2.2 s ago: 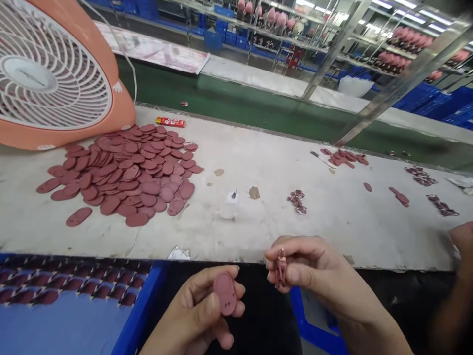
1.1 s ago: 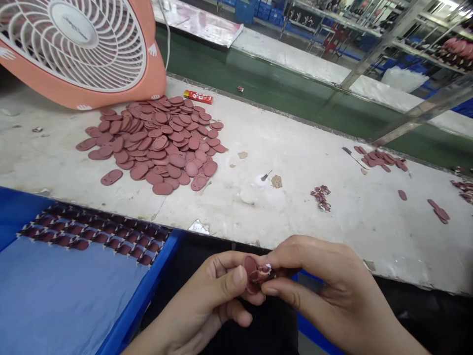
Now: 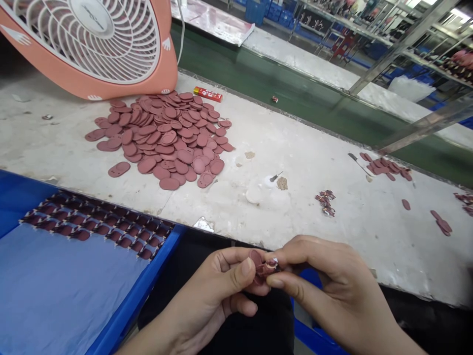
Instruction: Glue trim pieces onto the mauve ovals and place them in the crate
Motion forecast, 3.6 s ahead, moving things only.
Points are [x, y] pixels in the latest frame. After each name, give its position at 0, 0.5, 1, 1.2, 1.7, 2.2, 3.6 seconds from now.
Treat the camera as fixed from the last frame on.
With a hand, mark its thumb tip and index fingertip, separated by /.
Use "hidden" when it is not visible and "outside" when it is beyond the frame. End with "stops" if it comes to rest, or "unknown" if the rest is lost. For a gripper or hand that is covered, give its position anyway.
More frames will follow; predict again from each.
mauve oval piece: [256, 266] [253, 263] [250, 260] [250, 262] [260, 304] [253, 271] [251, 275]
small shiny trim piece: [269, 267] [264, 264] [260, 263] [260, 267] hidden hidden [258, 266]
left hand: [262, 256]/[271, 263] [256, 255]/[264, 264] [254, 255]/[264, 263] [255, 259]/[265, 268] [271, 331]/[271, 293] [264, 277]/[266, 267] [247, 259]/[260, 271]
right hand: [269, 277]/[267, 271] [269, 273]/[264, 273] [266, 271]/[257, 268] [267, 273]/[259, 272] unknown

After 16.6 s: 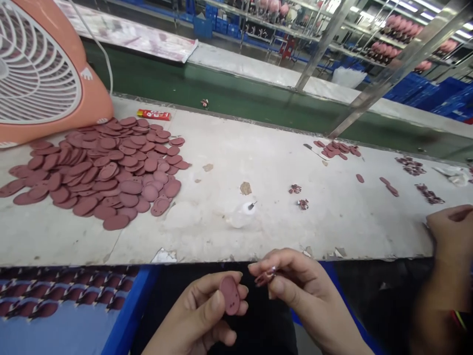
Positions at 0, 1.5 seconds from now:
small shiny trim piece: [265, 277] [234, 297]
right hand: [268, 279]/[265, 270] [246, 299]/[234, 297]

